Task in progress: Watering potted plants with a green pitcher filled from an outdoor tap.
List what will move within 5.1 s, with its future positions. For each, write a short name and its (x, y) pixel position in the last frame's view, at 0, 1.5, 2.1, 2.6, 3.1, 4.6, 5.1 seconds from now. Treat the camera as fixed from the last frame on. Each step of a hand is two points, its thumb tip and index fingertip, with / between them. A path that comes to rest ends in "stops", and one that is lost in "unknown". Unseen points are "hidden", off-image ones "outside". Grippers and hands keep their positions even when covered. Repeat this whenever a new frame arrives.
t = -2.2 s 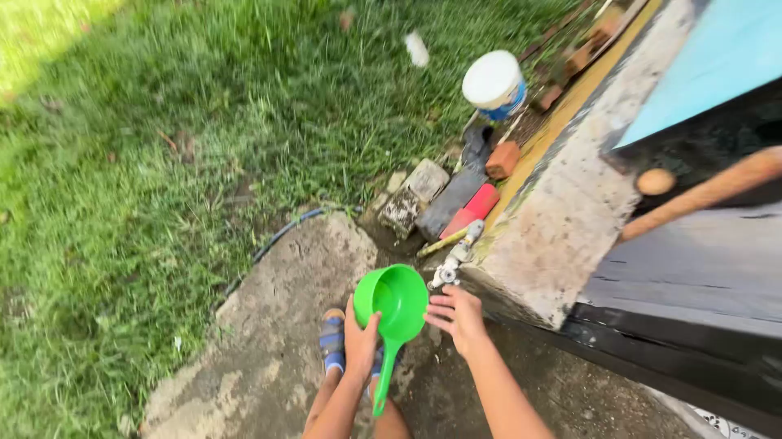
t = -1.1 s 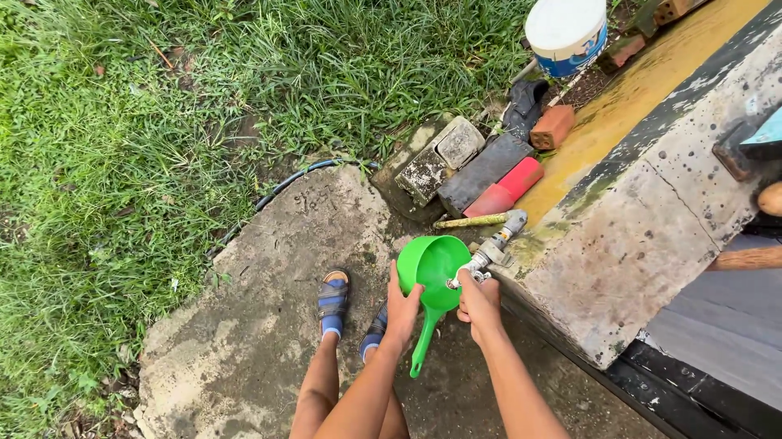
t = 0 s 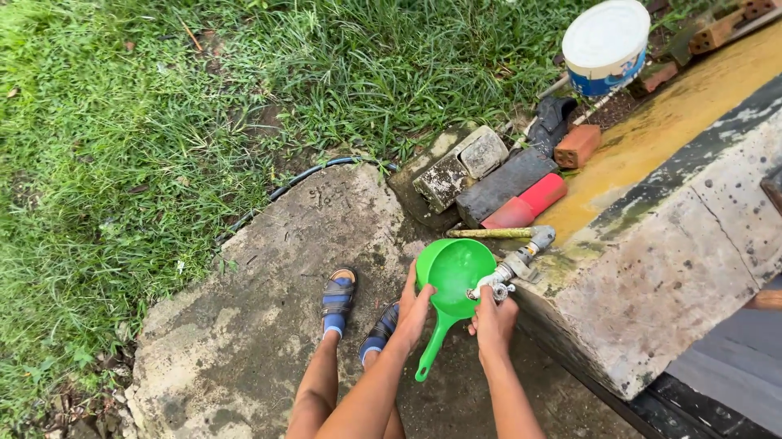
green plastic pitcher with long handle: (457, 279) (461, 279) (465, 279) (464, 263) (467, 275) (451, 273) (398, 271)
left hand: (433, 289)/(417, 256) (434, 289)/(418, 258) (434, 291)/(417, 261) (438, 290)/(424, 262) (441, 287)/(424, 261) (423, 288)/(406, 257) (372, 299)/(350, 271)
right hand: (483, 286)/(479, 301) (479, 296)/(504, 272) (482, 295)/(505, 273) unknown

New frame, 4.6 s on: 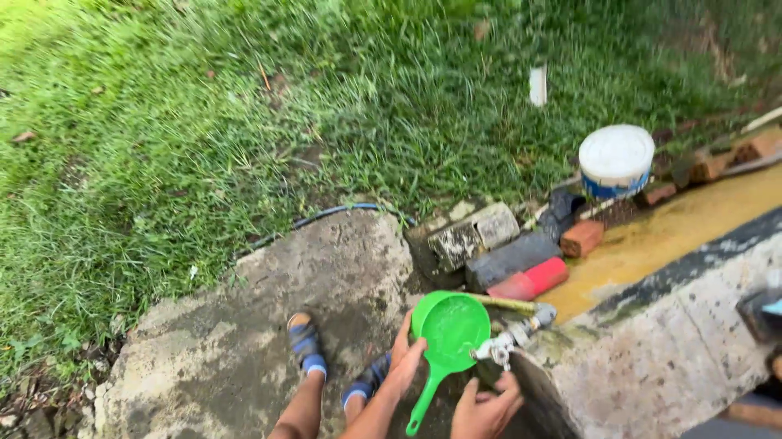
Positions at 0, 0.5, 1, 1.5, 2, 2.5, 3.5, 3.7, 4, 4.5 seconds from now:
green plastic pitcher with long handle: (451, 332) (406, 319) (156, 243) outside outside outside outside outside hidden hidden
left hand: (423, 341)/(412, 308) (377, 341)/(361, 310) (46, 345)/(54, 318) outside outside outside outside outside unknown

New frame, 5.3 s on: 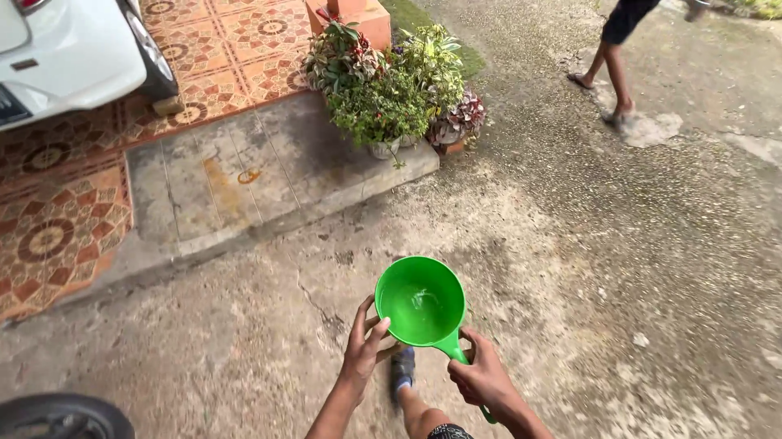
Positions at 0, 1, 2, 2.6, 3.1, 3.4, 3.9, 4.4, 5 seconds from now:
green plastic pitcher with long handle: (420, 302) (387, 106) (409, 80) (399, 73) (402, 71) stops
left hand: (387, 320)/(375, 297) (348, 87)/(352, 87) (337, 151)/(338, 145) (388, 89)/(383, 95) (404, 82)/(412, 88) stops
right hand: (452, 365)/(446, 339) (397, 130)/(404, 122) (412, 92)/(416, 91) (403, 84)/(410, 82) (401, 80)/(408, 77) stops

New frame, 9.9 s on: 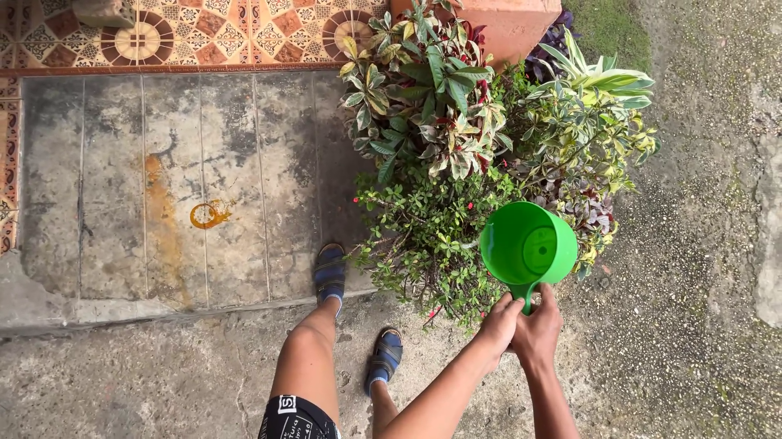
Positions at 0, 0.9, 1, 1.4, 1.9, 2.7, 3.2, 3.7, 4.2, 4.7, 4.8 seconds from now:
green plastic pitcher with long handle: (528, 245) (533, 238) (532, 237) (538, 231) (542, 228) (536, 229) (542, 224) (554, 224) (552, 233) (553, 221) (554, 217)
left hand: (519, 300)/(529, 301) (523, 294)/(534, 297) (523, 293)/(535, 296) (531, 291)/(538, 291) (534, 287)/(545, 290) (527, 289)/(540, 290) (528, 287)/(539, 287) (537, 292)/(545, 280) (538, 297)/(545, 284) (531, 293)/(535, 281) (531, 293)/(536, 280)
right hand: (509, 298)/(535, 280) (513, 292)/(535, 275) (514, 291)/(536, 274) (522, 286)/(545, 269) (525, 285)/(547, 267) (518, 285)/(541, 268) (533, 284)/(549, 263) (540, 286)/(555, 262) (543, 296)/(556, 268) stops

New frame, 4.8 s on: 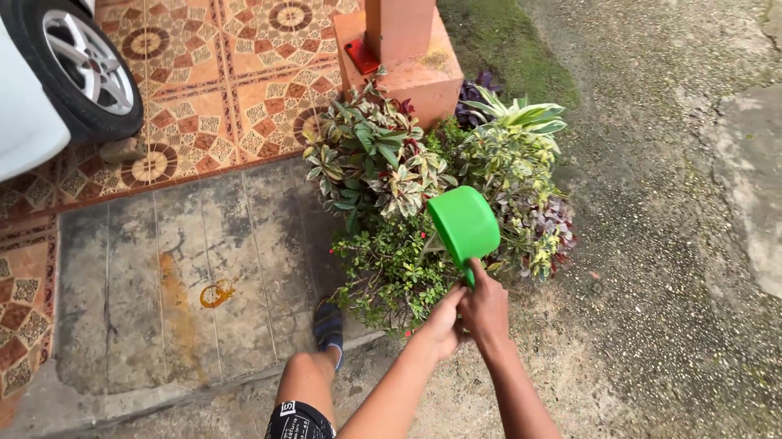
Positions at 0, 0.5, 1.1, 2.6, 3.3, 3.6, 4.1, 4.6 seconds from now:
green plastic pitcher with long handle: (463, 224) (482, 234) outside hidden hidden hidden hidden hidden
left hand: (464, 288)/(471, 279) (457, 300)/(469, 294) outside/(449, 428) unknown
right hand: (468, 286)/(468, 260) (474, 295)/(478, 277) outside unknown

